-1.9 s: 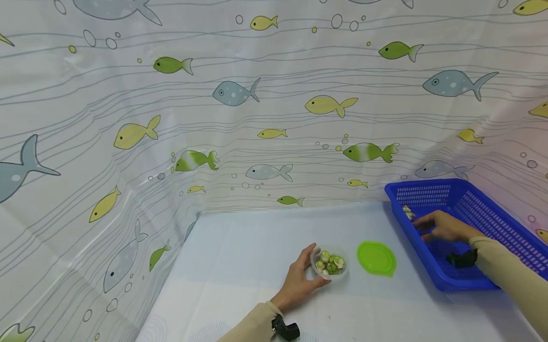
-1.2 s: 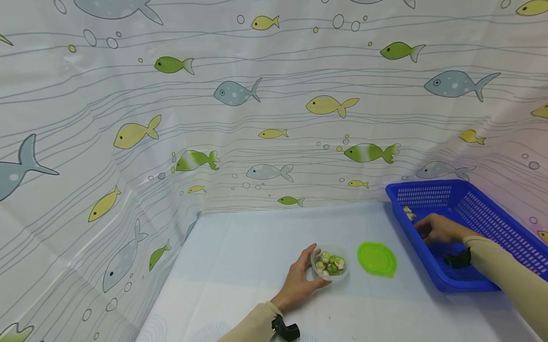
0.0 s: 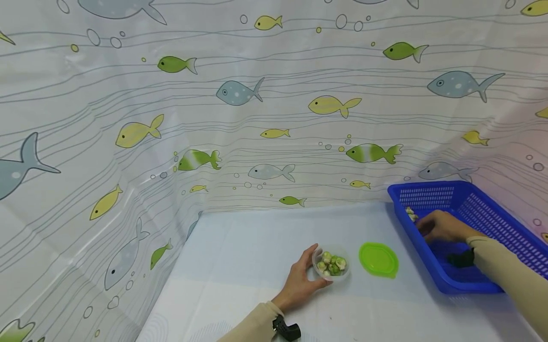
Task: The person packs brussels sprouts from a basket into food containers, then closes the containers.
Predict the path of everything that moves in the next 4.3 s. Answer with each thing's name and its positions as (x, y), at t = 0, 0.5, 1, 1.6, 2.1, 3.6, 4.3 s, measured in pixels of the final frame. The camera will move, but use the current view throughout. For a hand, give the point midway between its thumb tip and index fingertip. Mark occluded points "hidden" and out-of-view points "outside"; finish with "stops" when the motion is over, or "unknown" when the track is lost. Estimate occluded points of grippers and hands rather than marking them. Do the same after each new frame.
brussels sprout: hidden (425, 222) (418, 211) (386, 222) (368, 231) (333, 264) (332, 269)
right hand: (415, 239) (421, 224) (416, 213) (383, 224) (364, 233) (328, 266) (327, 271)

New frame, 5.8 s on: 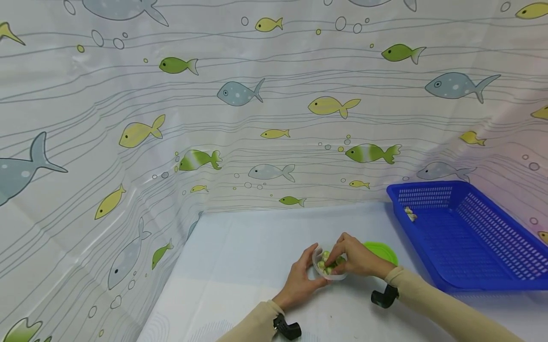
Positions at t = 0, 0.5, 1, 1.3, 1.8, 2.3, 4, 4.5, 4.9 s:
brussels sprout: (412, 217) (412, 217) (412, 217) (412, 217) (412, 217) (413, 217) hidden (411, 210) (409, 205)
right hand: (325, 271) (329, 263) (377, 209) (406, 203) (410, 218) (413, 219) unknown

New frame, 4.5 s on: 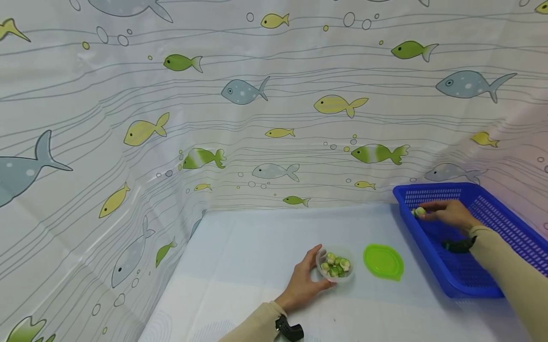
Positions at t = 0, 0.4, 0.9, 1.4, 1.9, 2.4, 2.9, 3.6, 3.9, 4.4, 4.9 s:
brussels sprout: (420, 213) (417, 207) (409, 208) (391, 213) (372, 227) (354, 241) (337, 258) (329, 261) (327, 262) stops
right hand: (418, 212) (413, 206) (405, 207) (387, 213) (368, 227) (349, 240) (333, 259) (324, 263) stops

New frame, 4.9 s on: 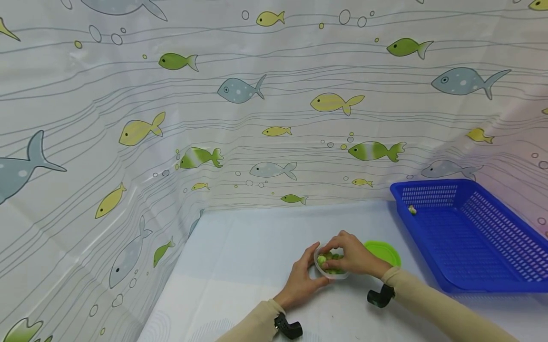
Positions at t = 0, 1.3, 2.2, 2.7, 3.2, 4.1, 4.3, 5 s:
right hand: (318, 262) (407, 199) (412, 211) (410, 212) (410, 211) (408, 212) (408, 213) (404, 208)

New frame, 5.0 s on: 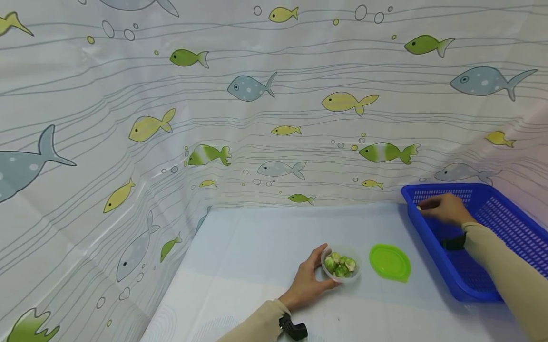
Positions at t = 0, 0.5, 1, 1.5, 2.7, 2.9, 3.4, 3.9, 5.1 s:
brussels sprout: (420, 208) (425, 208) (418, 208) (399, 218) (354, 259) (350, 263) (348, 267) (349, 270) (350, 272)
right hand: (416, 211) (422, 209) (418, 210) (398, 221) (351, 259) (347, 263) (343, 269) stops

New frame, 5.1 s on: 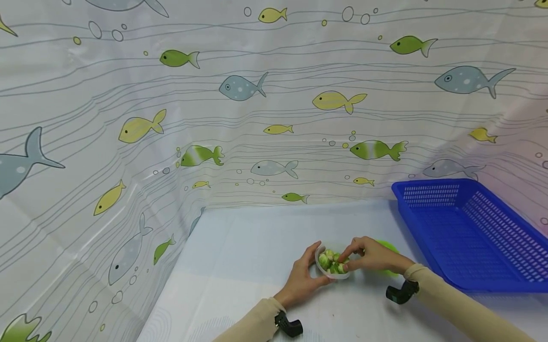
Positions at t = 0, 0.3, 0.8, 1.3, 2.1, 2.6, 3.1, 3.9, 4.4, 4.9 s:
green plastic lid: (386, 255) (386, 255) (386, 255) (386, 255) (384, 258) (383, 258) (380, 255) (350, 258) (339, 261) (335, 261)
right hand: (337, 267) (337, 266) (342, 245) (361, 243) (378, 258) (377, 258) (372, 253) (344, 255) (334, 259) (329, 258)

